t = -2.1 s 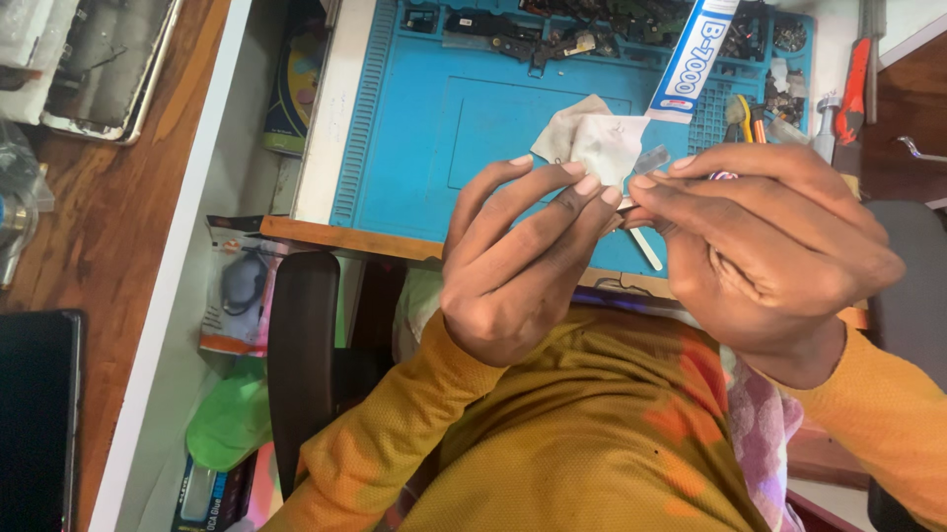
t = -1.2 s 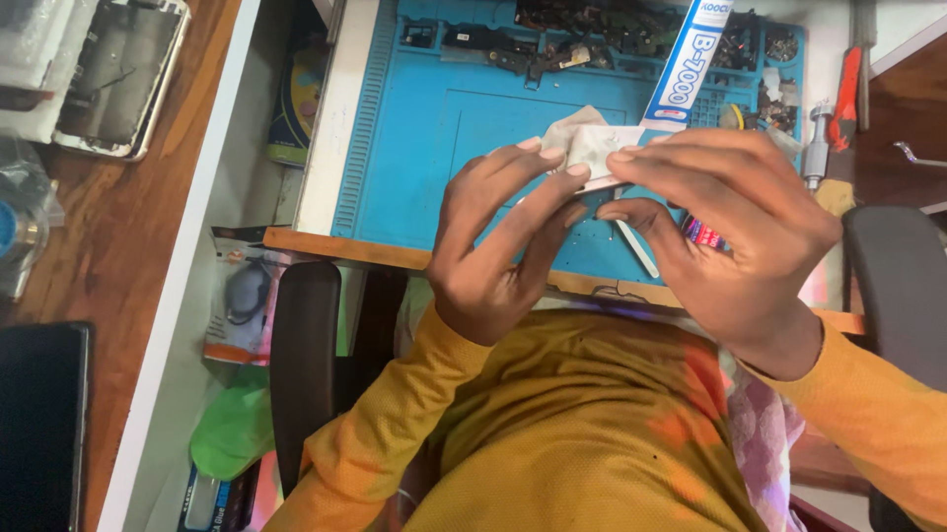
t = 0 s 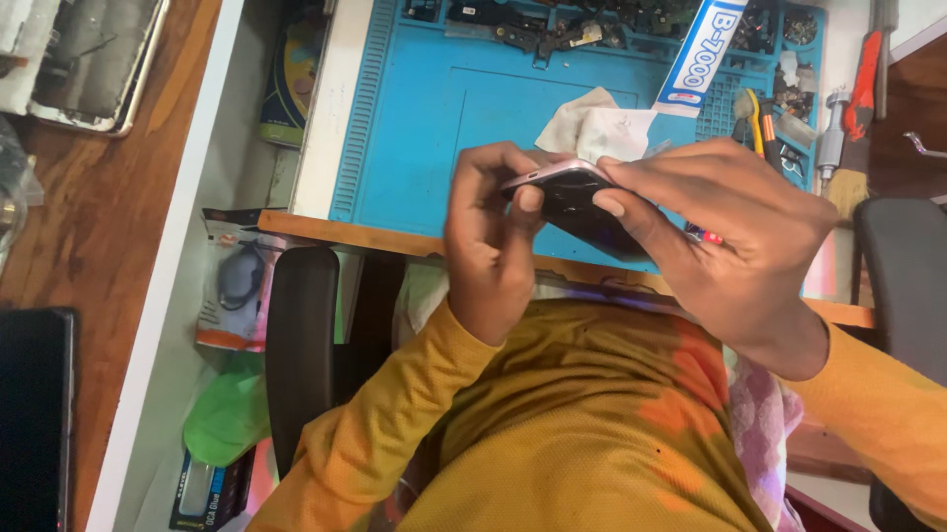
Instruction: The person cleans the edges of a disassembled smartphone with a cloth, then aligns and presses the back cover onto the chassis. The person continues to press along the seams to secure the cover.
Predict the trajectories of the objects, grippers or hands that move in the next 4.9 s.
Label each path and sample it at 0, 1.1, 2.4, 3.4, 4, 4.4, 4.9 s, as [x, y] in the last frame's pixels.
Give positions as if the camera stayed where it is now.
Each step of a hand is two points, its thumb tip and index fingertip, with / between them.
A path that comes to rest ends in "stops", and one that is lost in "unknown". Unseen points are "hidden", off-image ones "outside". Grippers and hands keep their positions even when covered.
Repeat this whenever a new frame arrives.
smartphone with pale pink frame: [586, 210] [569, 212] [539, 208] [570, 213] [572, 217] [575, 219] [583, 224]
left hand: [535, 188]/[530, 166] [532, 200]/[528, 174] [514, 192]/[519, 180] [542, 193]/[552, 181] [549, 206]/[505, 189] [554, 212]/[500, 198] [557, 214]/[513, 191]
right hand: [601, 196]/[619, 160] [565, 218]/[563, 190] [555, 218]/[549, 189] [578, 217]/[577, 194] [579, 221]/[579, 197] [578, 221]/[582, 198] [581, 236]/[578, 201]

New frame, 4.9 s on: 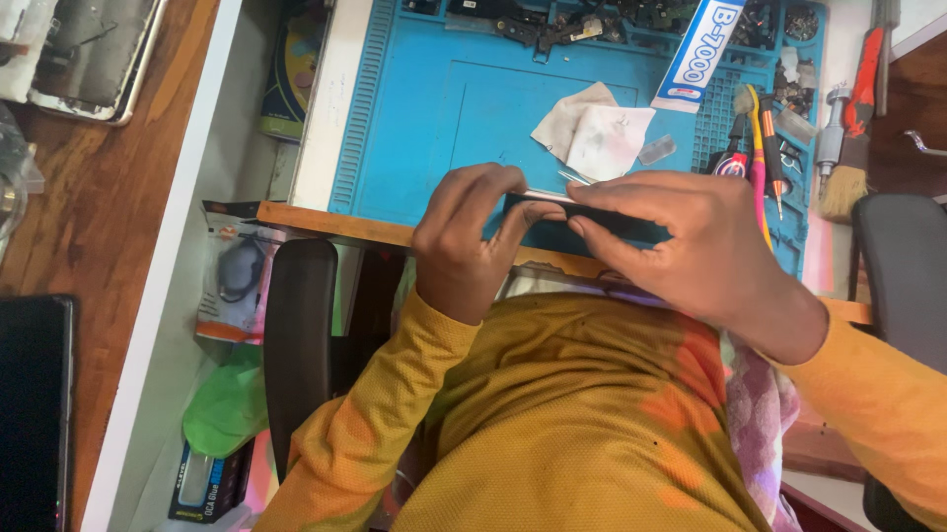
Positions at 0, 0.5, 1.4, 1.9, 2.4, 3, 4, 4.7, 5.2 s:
smartphone with pale pink frame: [583, 216] [582, 216] [576, 211] [564, 209] [565, 209] [564, 209] [566, 210] [566, 210] [583, 204]
left hand: [558, 205]/[514, 182] [550, 212]/[526, 193] [527, 194]/[535, 182] [532, 192]/[529, 179] [549, 198]/[544, 184] [546, 188]/[539, 191] [541, 187]/[536, 205] [545, 191]/[538, 200] [552, 198]/[537, 157]
right hand: [581, 227]/[579, 192] [607, 242]/[585, 211] [588, 218]/[586, 180] [574, 210]/[578, 180] [578, 213]/[578, 183] [578, 213]/[580, 185] [581, 211]/[584, 188] [585, 212]/[586, 192] [587, 212]/[593, 172]

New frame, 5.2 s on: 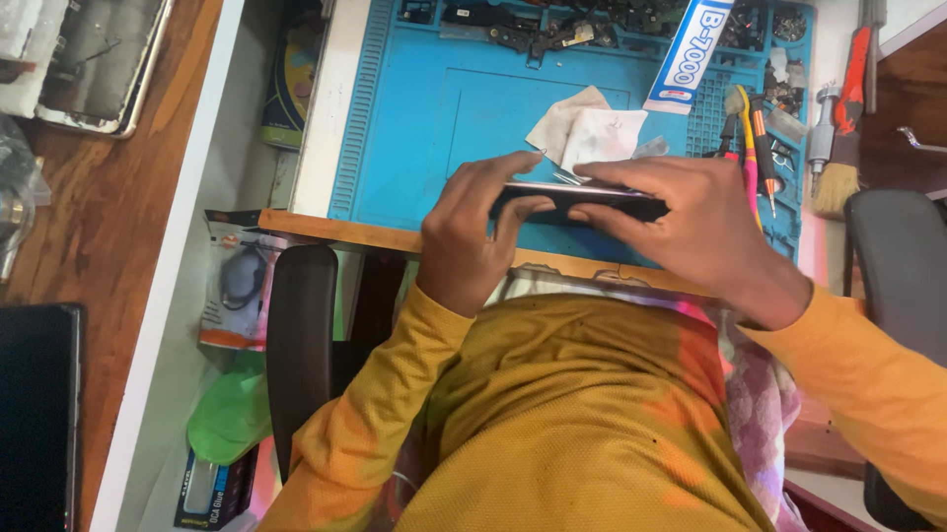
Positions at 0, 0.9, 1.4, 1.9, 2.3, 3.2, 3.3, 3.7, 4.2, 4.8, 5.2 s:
smartphone with pale pink frame: [577, 204] [605, 209] [609, 213] [611, 215] [615, 214] [634, 208] [633, 209] [631, 211] [620, 194] [625, 218] [633, 222]
left hand: [547, 199]/[531, 160] [595, 207]/[592, 183] [599, 190]/[602, 182] [596, 192]/[612, 189] [594, 193]/[611, 187] [606, 204]/[608, 180] [603, 204]/[614, 174] [606, 215]/[617, 186] [566, 187]/[556, 179] [586, 203]/[588, 186] [607, 227]/[597, 189]
right hand: [581, 212]/[586, 173] [620, 215]/[615, 186] [630, 209]/[638, 197] [634, 216]/[634, 208] [633, 216]/[637, 207] [652, 199]/[662, 167] [649, 202]/[659, 170] [650, 208]/[662, 181] [646, 209]/[663, 175] [631, 229]/[649, 185] [636, 237]/[654, 196]

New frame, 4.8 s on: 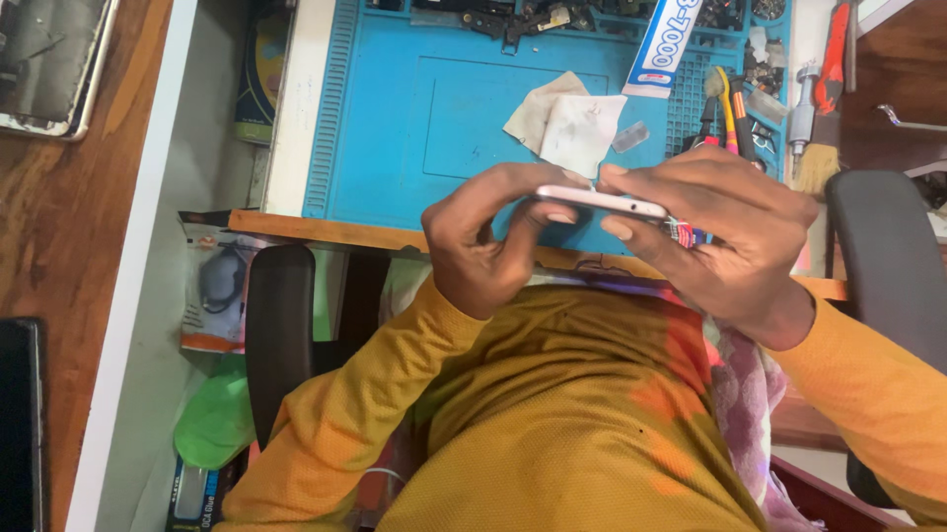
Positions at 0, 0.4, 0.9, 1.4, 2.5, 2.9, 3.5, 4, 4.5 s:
smartphone with pale pink frame: [598, 208] [604, 212] [595, 222] [571, 186] [569, 205] [570, 207] stops
left hand: [558, 194]/[558, 175] [579, 218]/[566, 178] [562, 211]/[557, 190] [507, 162]/[518, 146] [550, 191]/[559, 171] [543, 193]/[559, 177] [541, 191]/[559, 173] [537, 190]/[559, 177] [531, 209]/[551, 185]
right hand: [603, 219]/[620, 173] [609, 228]/[625, 185] [605, 230]/[616, 192] [581, 207]/[602, 176] [579, 202]/[587, 177] [580, 203]/[585, 178] [578, 205]/[582, 181] [578, 207]/[582, 183] [579, 212]/[582, 190]

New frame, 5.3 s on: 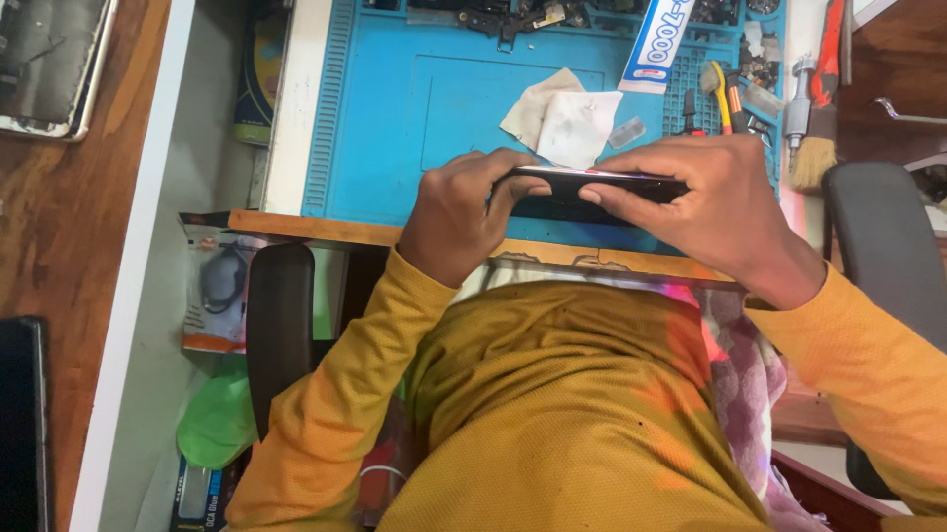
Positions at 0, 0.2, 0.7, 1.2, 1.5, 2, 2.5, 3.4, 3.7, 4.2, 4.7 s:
left hand: [548, 184]/[533, 164] [541, 184]/[528, 166] [547, 189]/[548, 168] [555, 202]/[570, 176] [565, 202]/[568, 175] [566, 196]/[573, 176] [554, 193]/[579, 173] [535, 187]/[559, 166] [569, 199]/[572, 165] [556, 199]/[573, 166] [556, 203]/[577, 170]
right hand: [590, 194]/[602, 167] [591, 197]/[604, 169] [594, 213]/[598, 178] [603, 211]/[598, 181] [605, 212]/[596, 182] [604, 209]/[602, 180] [608, 202]/[597, 174] [611, 197]/[606, 165] [602, 204]/[614, 168] [611, 190]/[625, 158] [606, 194]/[615, 165]

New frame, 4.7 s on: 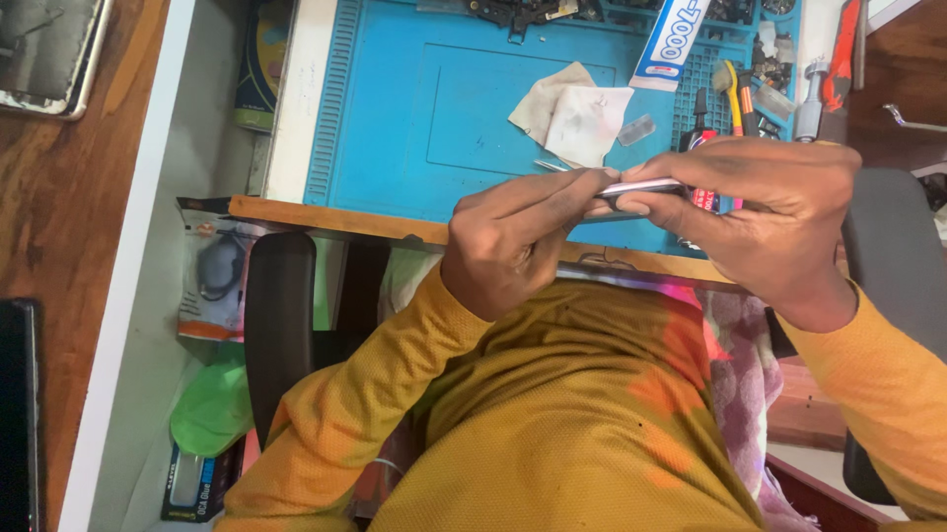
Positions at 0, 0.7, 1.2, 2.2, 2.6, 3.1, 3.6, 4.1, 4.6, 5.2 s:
smartphone with pale pink frame: [607, 197] [606, 203] [603, 204] [681, 186] [617, 230] [605, 206] [605, 215] [592, 218] [602, 238] [612, 209]
left hand: [573, 199]/[598, 166] [564, 215]/[604, 172] [560, 216]/[603, 173] [616, 231]/[637, 183] [593, 210]/[599, 188] [581, 203]/[579, 186] [578, 205]/[575, 203] [584, 205]/[577, 205] [559, 208]/[567, 187] [564, 209]/[584, 195]
right hand: [627, 192]/[638, 162] [634, 194]/[645, 171] [634, 196]/[641, 176] [702, 128]/[720, 51] [633, 182]/[598, 153] [600, 218]/[598, 187] [595, 227]/[593, 200] [590, 228]/[586, 208] [651, 274]/[612, 199] [665, 218]/[625, 190]

